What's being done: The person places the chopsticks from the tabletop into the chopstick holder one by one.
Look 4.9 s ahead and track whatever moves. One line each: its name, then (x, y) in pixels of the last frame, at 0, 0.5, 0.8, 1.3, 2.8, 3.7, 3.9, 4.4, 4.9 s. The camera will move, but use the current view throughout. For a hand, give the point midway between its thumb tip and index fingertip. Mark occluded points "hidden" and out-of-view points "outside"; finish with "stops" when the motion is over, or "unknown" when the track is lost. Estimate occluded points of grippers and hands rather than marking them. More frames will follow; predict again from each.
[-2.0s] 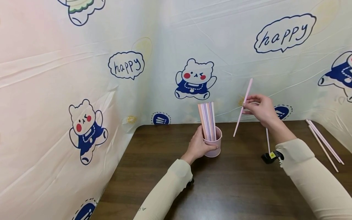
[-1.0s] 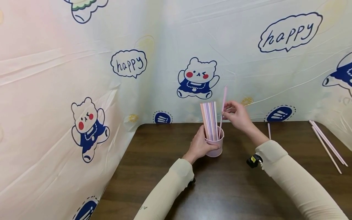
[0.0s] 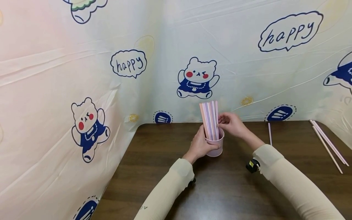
purple straw-like chopstick: (271, 139) (271, 139) (271, 139) (271, 139) (269, 141) (269, 141) (269, 141) (258, 126) (241, 116)
right hand: (212, 122) (215, 119) (221, 114) (236, 118) (263, 135) unknown

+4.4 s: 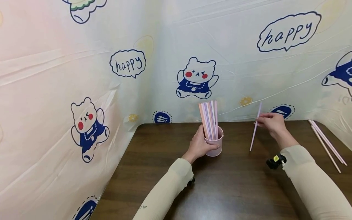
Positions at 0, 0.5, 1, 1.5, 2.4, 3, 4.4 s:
purple straw-like chopstick: (256, 126) (239, 116) (225, 103) (211, 107) (212, 120) hidden hidden
right hand: (251, 118) (240, 105) (229, 95) (219, 102) (211, 120) (215, 118) (291, 128)

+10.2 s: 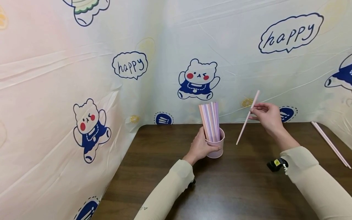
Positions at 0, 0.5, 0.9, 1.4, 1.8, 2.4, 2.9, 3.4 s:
pale pink straw-like chopstick: (248, 117) (237, 108) (226, 114) (219, 122) (218, 123) hidden hidden hidden
right hand: (247, 108) (237, 100) (223, 108) (214, 119) (213, 121) (221, 120) (249, 120) (291, 127)

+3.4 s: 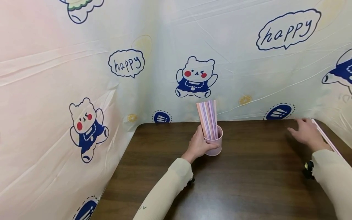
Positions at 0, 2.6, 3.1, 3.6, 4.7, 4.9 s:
pink straw-like chopstick: (328, 142) hidden (272, 142) hidden (245, 121) (241, 113)

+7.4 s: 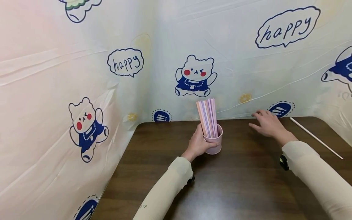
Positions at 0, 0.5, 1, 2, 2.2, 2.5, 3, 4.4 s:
pale pink straw-like chopstick: (316, 138) (316, 138) (315, 137) (284, 142) (276, 144) (269, 147) (267, 147) (266, 150)
right hand: (246, 120) (276, 126) (298, 129) (273, 131) (268, 133) (262, 137) (260, 137) (257, 139)

